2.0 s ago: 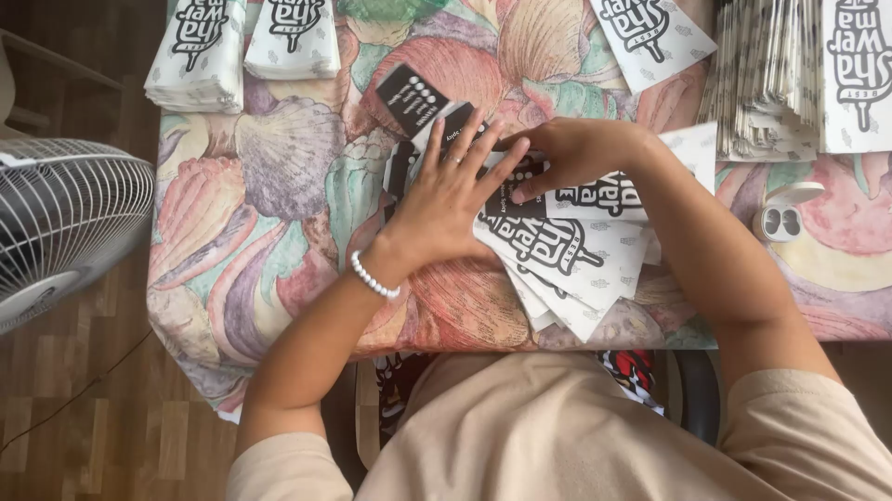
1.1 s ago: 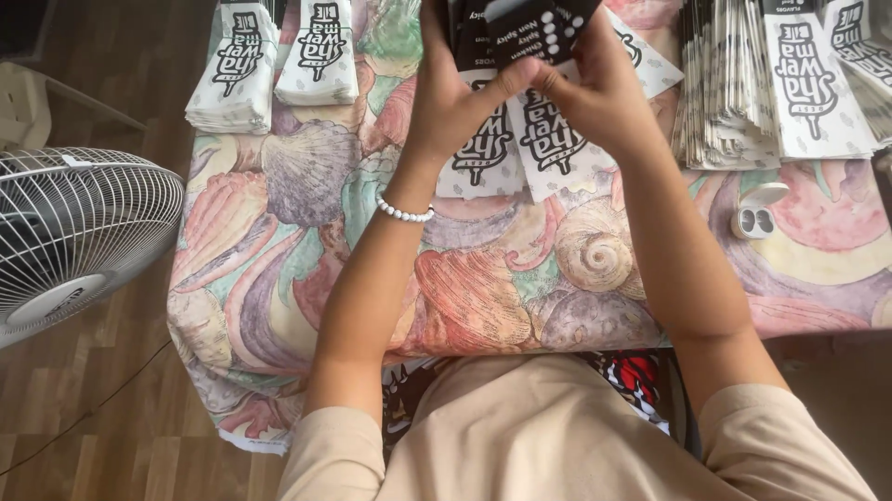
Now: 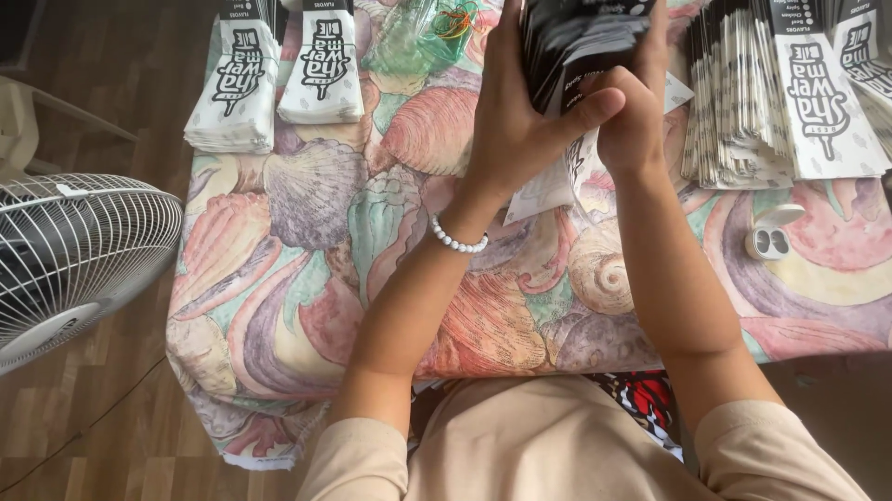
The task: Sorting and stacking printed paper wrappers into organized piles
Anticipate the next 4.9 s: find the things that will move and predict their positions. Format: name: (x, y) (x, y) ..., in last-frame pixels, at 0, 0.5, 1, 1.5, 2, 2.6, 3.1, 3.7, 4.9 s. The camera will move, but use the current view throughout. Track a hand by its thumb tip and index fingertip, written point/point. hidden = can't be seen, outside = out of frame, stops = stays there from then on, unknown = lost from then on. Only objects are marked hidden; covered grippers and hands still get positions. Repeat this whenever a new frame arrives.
bunch of black-and-white printed paper wrappers: (574, 84) (553, 115) (525, 120) (519, 122) (511, 120) (520, 111) (533, 115) (536, 120) (520, 115)
left hand: (615, 101)/outside (572, 135)/(532, 65) (563, 149)/(551, 18) (556, 148)/(547, 30) (559, 137)/(540, 44) (554, 116)/(531, 48) (571, 116)/(543, 44) (575, 118)/(546, 46) (488, 58)/outside
right hand: (592, 82)/(608, 6) (580, 70)/(587, 43) (559, 115)/outside (545, 137)/(542, 27) (552, 171)/(549, 16) (500, 160)/(551, 11) (505, 152)/(555, 41) (575, 152)/(549, 46) (534, 104)/(538, 52)

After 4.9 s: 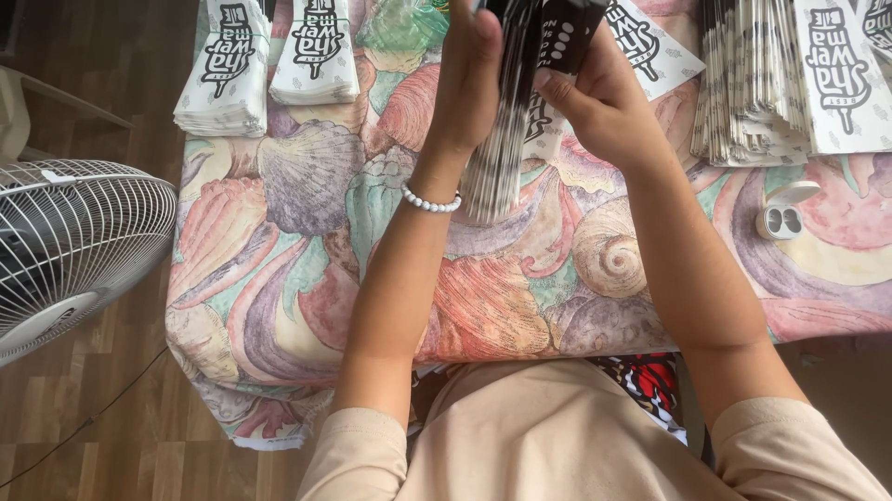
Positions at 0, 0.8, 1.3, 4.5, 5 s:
bunch of black-and-white printed paper wrappers: (521, 86) (543, 71) (549, 59) (568, 46) (554, 52)
left hand: (487, 22)/outside (458, 12)/outside (546, 48)/outside outside outside
right hand: (536, 74)/(541, 16) (576, 32)/outside (567, 65)/(558, 21) unknown

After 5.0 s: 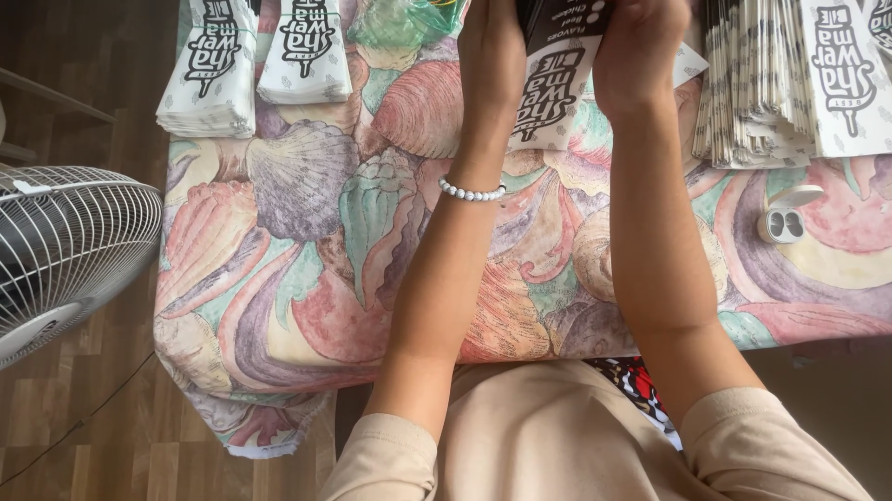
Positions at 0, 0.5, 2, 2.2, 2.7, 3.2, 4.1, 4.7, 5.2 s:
bunch of black-and-white printed paper wrappers: (557, 58) (557, 64) (567, 45) (552, 46) (554, 39) (557, 37) (562, 37) (566, 46) (567, 49)
left hand: outside outside (575, 60)/outside (537, 74)/(491, 0) outside/(514, 10) outside outside outside outside

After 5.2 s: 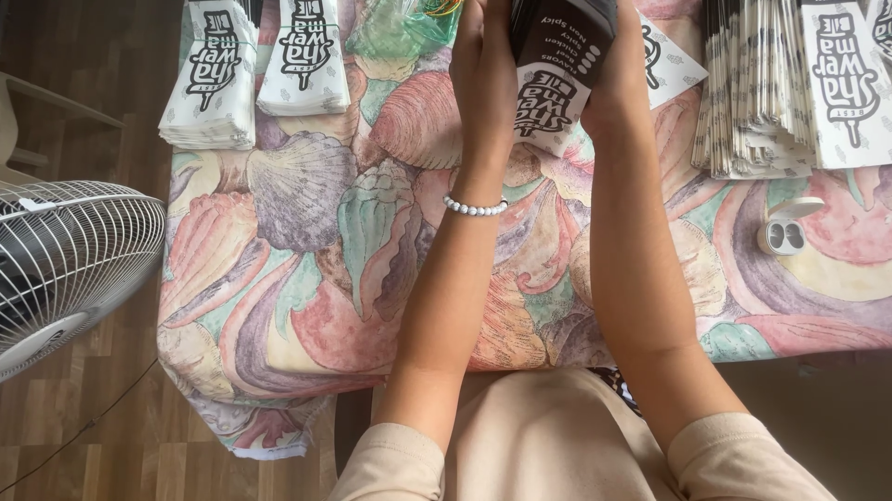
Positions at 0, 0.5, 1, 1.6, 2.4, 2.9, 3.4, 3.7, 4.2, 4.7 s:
bunch of black-and-white printed paper wrappers: (556, 70) (548, 75) (556, 95) (554, 83) (562, 57) (563, 130) (560, 167) (556, 165) (561, 169) (568, 180)
left hand: outside/(520, 15) (542, 50)/(514, 49) (491, 58)/(516, 28) (497, 34)/(529, 29) (563, 74)/(530, 51) (556, 151)/(518, 32) (579, 209)/(597, 64) (596, 200)/(587, 79) (600, 201)/(604, 91) (619, 204)/(626, 103)
right hand: outside outside (610, 62)/(548, 43) (606, 19)/(554, 19) (574, 76)/(564, 71) (568, 116)/(553, 119) (578, 183)/(557, 124) (587, 157)/(568, 144) (541, 222)/(581, 124) (566, 227)/(566, 133)

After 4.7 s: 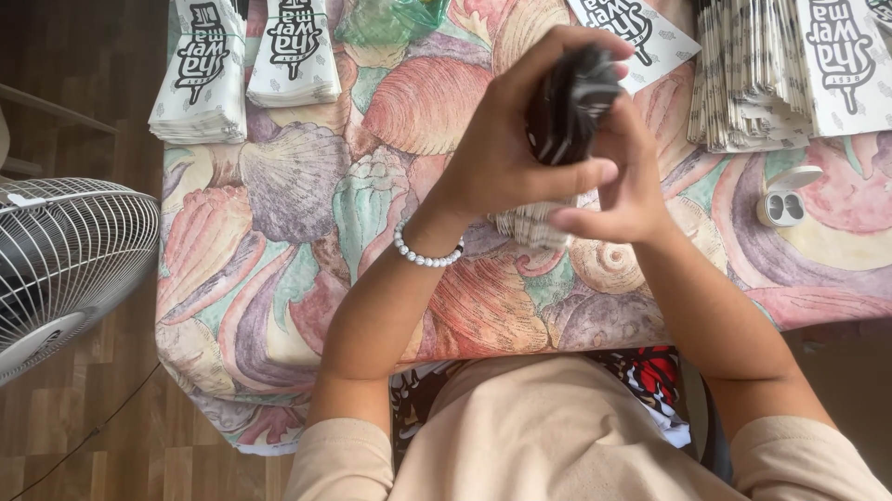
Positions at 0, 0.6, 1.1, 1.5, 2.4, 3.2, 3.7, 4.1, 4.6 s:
bunch of black-and-white printed paper wrappers: (560, 146) (552, 110) (549, 100) (549, 112) (545, 99) (549, 99) (530, 94) (537, 94) (519, 156)
left hand: (612, 165)/(616, 58) (565, 131)/(541, 54) (553, 146)/(509, 93) (546, 138)/(504, 87) (480, 83)/(496, 45) (519, 116)/(490, 57) (473, 108)/(477, 72) (497, 123)/(494, 102) (546, 248)/(526, 231)
right hand: (561, 197)/(558, 102) (574, 111)/(559, 100) (575, 115)/(563, 104) (574, 137)/(559, 129) (567, 125)/(550, 90) (552, 130)/(547, 111) (546, 135)/(546, 86) (555, 117)/(554, 96) (550, 140)/(539, 124)

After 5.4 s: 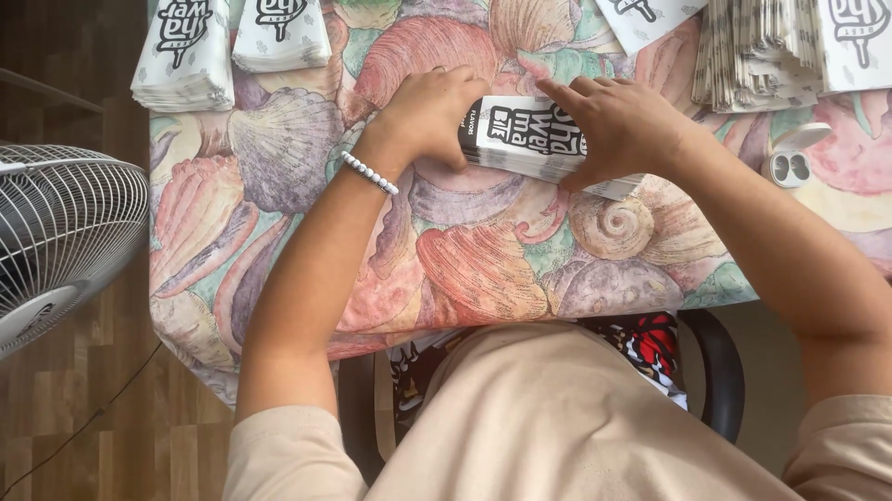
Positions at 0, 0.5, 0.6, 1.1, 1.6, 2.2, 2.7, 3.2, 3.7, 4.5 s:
left hand: (465, 168)/(476, 107) (451, 182)/(455, 129) (450, 178)/(460, 122) (444, 191)/(463, 93) (441, 178)/(474, 94) (442, 159)/(479, 79) (461, 185)/(476, 88) (455, 169)/(463, 123) (460, 169)/(461, 128) (457, 167)/(453, 129)
right hand: (562, 195)/(536, 77) (580, 198)/(536, 76) (587, 193)/(540, 75) (615, 214)/(624, 44) (627, 194)/(668, 64) (625, 191)/(653, 72) (575, 204)/(551, 65) (565, 190)/(528, 79) stops

